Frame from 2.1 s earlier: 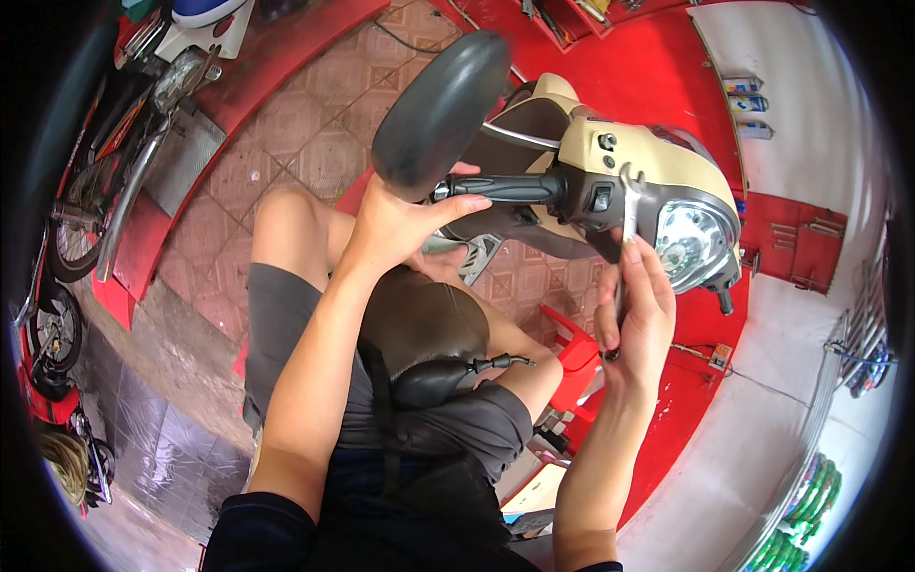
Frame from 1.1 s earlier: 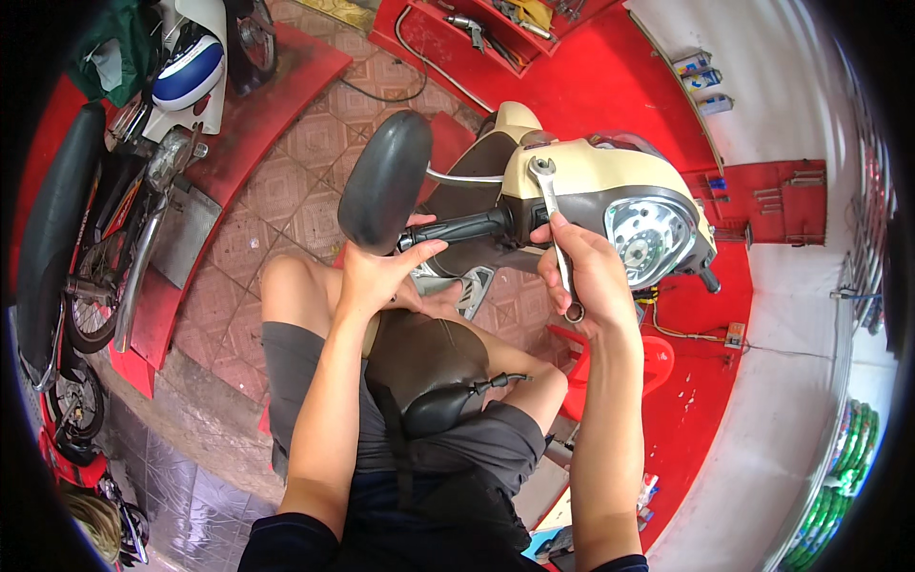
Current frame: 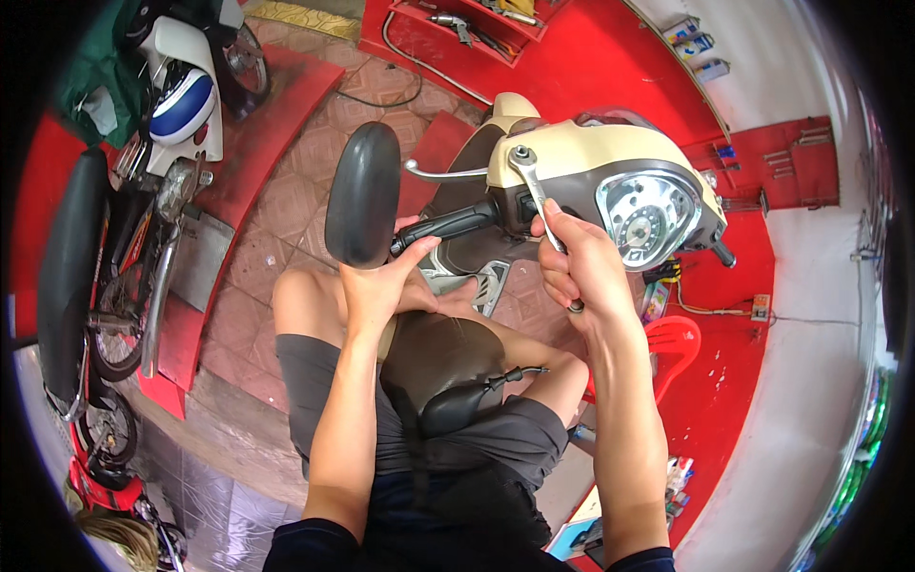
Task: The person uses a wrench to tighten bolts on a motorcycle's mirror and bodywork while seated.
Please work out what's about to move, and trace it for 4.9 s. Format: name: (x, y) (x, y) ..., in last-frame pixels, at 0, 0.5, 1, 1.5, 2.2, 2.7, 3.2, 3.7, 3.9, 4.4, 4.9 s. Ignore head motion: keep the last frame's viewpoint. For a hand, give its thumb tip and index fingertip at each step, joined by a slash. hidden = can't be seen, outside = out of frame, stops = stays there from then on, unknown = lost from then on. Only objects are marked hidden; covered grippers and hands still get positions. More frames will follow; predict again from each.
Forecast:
silver combination wrench: (545, 222) (533, 218) (530, 213) (548, 297) (745, 247) (722, 193) (722, 194) (725, 197) (724, 198) (722, 196) (719, 190)
black rear-view mirror: (363, 194) (344, 199) (344, 204) (319, 209) (253, 203) (244, 215) (229, 215) (225, 211) (241, 207) (240, 213) (259, 217)
left hand: (434, 242)/(415, 222) (421, 243)/(405, 226) (416, 237)/(400, 220) (398, 244)/(381, 225) (317, 251)/(304, 241) (313, 263)/(306, 265) (307, 263)/(294, 275) (288, 260)/(285, 271) (300, 256)/(298, 265) (308, 261)/(298, 263) (325, 257)/(312, 250)
right hand: (556, 205)/(539, 232) (537, 199)/(521, 227) (535, 194)/(516, 230) (545, 309)/(541, 327) (730, 254)/(735, 236) (719, 207)/(709, 206) (720, 219)/(714, 208) (719, 218)/(715, 208) (719, 219)/(713, 210) (717, 217)/(708, 204) (714, 215)/(706, 204)

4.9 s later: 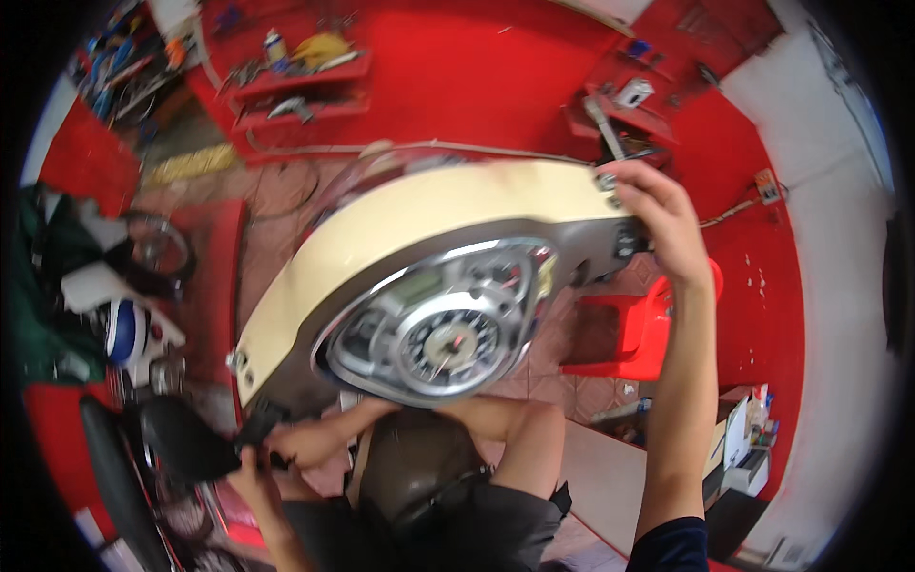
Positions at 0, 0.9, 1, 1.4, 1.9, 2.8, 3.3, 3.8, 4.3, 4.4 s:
silver combination wrench: (612, 143) (650, 122) (654, 122) (647, 128) hidden hidden (647, 119) (659, 116) (672, 113) (675, 112)
black rear-view mirror: (187, 439) (215, 430) (213, 429) (222, 440) (220, 421) (211, 417) (212, 426) (203, 415) stops
left hand: (246, 444)/(241, 436) (289, 446)/(266, 422) (291, 449)/(266, 422) (300, 465)/(272, 430) (310, 458)/(270, 421) (291, 454)/(262, 418) (295, 458)/(260, 411) (289, 446)/(265, 413) (283, 443)/(258, 414) (285, 443)/(258, 415)
right hand: (621, 188)/(603, 176) (662, 152)/(646, 151) (663, 151)/(649, 152) (666, 151)/(649, 154) (683, 146)/(661, 141) (683, 136)/(662, 132) (669, 140)/(649, 145) (678, 128)/(661, 128) (672, 124)/(660, 122) (659, 125)/(665, 122)

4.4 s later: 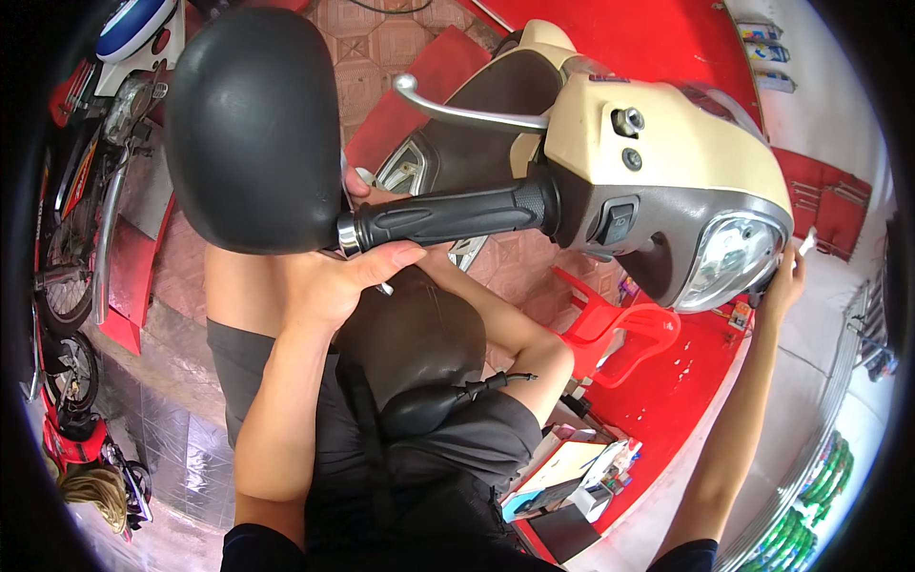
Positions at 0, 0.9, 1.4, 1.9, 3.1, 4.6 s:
silver combination wrench: (802, 249) (678, 70) (667, 84) (689, 67) (657, 257) (637, 234)
black rear-view mirror: (256, 132) (315, 132) (338, 132) (333, 141) (304, 135) (316, 144)
left hand: (414, 251)/(360, 182) (436, 261)/(389, 195) (445, 275)/(400, 193) (434, 281)/(393, 203) (429, 247)/(380, 190) (436, 236)/(395, 187)
right hand: (793, 246)/(790, 244) (655, 149)/(663, 122) (652, 151)/(647, 113) (693, 116)/(677, 78) (676, 262)/(671, 210) (662, 225)/(627, 278)

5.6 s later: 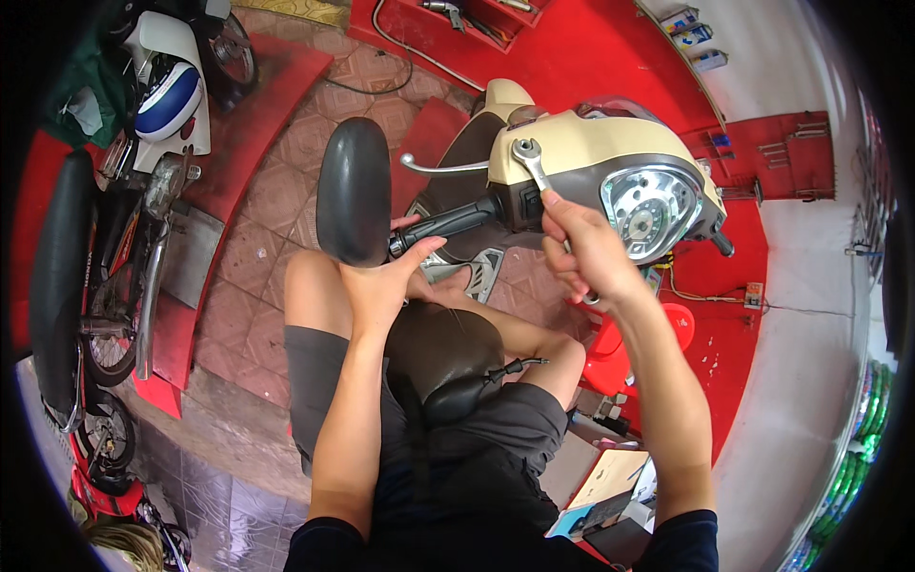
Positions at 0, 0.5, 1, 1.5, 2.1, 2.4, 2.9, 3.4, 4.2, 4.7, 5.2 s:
silver combination wrench: (552, 207) (550, 212) (561, 212) (656, 123) (739, 135) (738, 134) (740, 126) (740, 125) (740, 124) (731, 120) (623, 79)
black rear-view mirror: (353, 192) (356, 188) (354, 192) (346, 208) (301, 267) (302, 265) (319, 266) (326, 260) (321, 252) (338, 203) (339, 192)
left hand: (439, 241)/(412, 222) (437, 234)/(411, 217) (436, 239)/(409, 218) (432, 254)/(406, 228) (426, 300)/(378, 267) (430, 301)/(380, 267) (440, 299)/(390, 261) (450, 300)/(403, 250) (448, 293)/(399, 250) (441, 249)/(398, 216) (434, 233)/(399, 202)
right hand: (550, 192)/(561, 241) (552, 187)/(552, 236) (556, 193)/(572, 239) (658, 144)/(655, 119) (721, 148)/(716, 125) (722, 148)/(716, 127) (722, 148)/(714, 125) (724, 142)/(715, 121) (722, 144)/(712, 125) (716, 133)/(707, 114) (596, 123)/(596, 106)

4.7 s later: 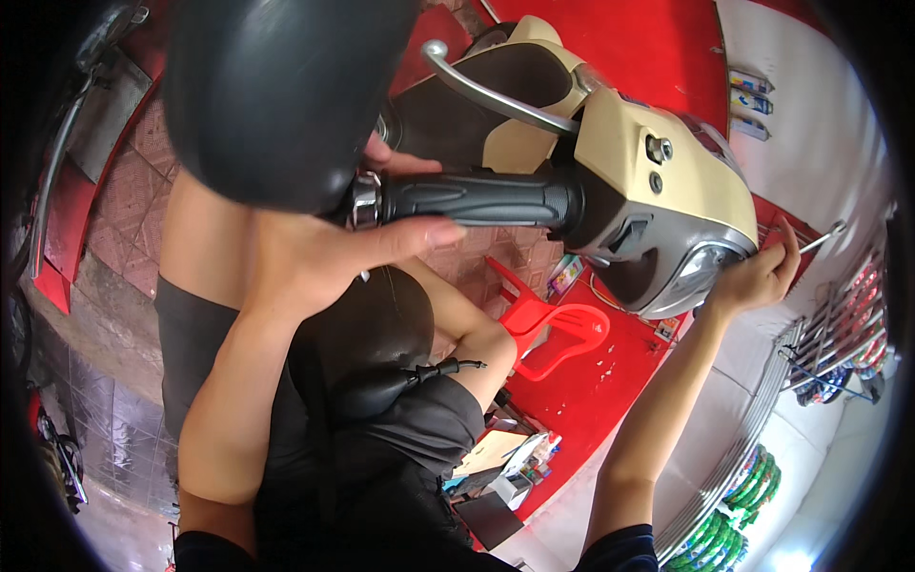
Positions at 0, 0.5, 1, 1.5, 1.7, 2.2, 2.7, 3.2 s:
silver combination wrench: (803, 247) (792, 170) (724, 125) (704, 100) (751, 143) (770, 215) (767, 219) (764, 220)
black rear-view mirror: (283, 89) (293, 69) (294, 69) (293, 56) (286, 42) (254, 111) (257, 114) (286, 103)
left hand: (441, 234)/(384, 147) (438, 202)/(394, 122) (438, 199)/(382, 122) (430, 203)/(376, 127) (430, 218)/(376, 133) (405, 264)/(343, 174) (401, 269)/(335, 179) (399, 269)/(353, 174)
right hand: (784, 246)/(785, 221) (729, 180)/(738, 160) (672, 151)/(674, 132) (688, 127)/(667, 119) (752, 165)/(751, 120) (768, 239)/(779, 208) (763, 245)/(776, 212) (757, 244)/(771, 213)

